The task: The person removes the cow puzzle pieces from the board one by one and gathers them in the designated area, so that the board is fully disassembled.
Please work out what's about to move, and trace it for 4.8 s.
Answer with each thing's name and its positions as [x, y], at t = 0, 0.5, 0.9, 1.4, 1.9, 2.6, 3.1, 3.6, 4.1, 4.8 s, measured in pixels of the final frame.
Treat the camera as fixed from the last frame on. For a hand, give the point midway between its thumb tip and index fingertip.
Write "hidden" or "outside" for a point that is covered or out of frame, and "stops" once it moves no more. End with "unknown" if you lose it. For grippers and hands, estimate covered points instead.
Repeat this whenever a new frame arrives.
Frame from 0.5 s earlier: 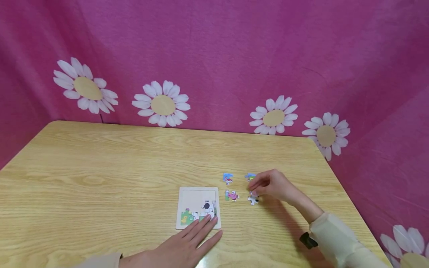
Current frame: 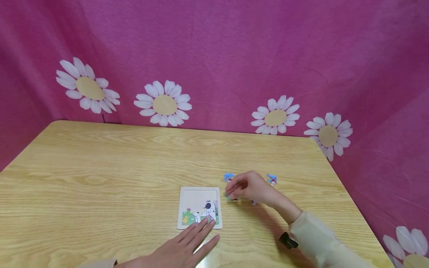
puzzle piece with large black cow spot: [210, 205] [210, 205] [210, 205] [210, 205] [211, 205] [223, 202] [249, 200] [268, 201] [276, 200] [276, 203]
right hand: [230, 191] [218, 196] [217, 198] [217, 198] [216, 201] [227, 196] [251, 193] [269, 195] [277, 195] [271, 196]

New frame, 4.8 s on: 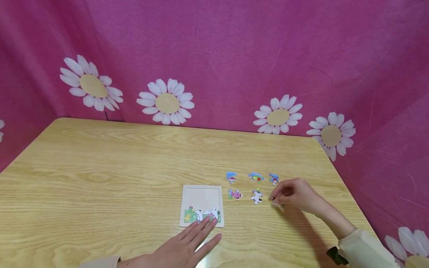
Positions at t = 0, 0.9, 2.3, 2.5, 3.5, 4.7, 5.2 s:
green and yellow corner puzzle piece: [190, 214] [190, 214] [190, 215] [190, 215] [236, 216] [238, 219] [238, 219]
right hand: [273, 196] [214, 200] [194, 208] [195, 208] [236, 207] [226, 204] [208, 205]

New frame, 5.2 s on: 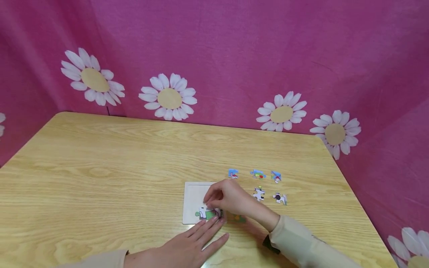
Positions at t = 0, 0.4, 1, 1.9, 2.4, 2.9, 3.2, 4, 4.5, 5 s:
green puzzle piece with cow legs: [204, 213] [205, 213] [205, 214] [241, 206] [259, 215] [259, 216] stops
white and green corner puzzle piece: [218, 213] [218, 213] [218, 213] [218, 213] [218, 213] [218, 213] [218, 213] [218, 211] [219, 213] [229, 209]
right hand: [209, 201] [209, 204] [210, 206] [245, 200] [261, 209] [259, 208] [247, 203] [219, 200] [220, 206] [229, 200]

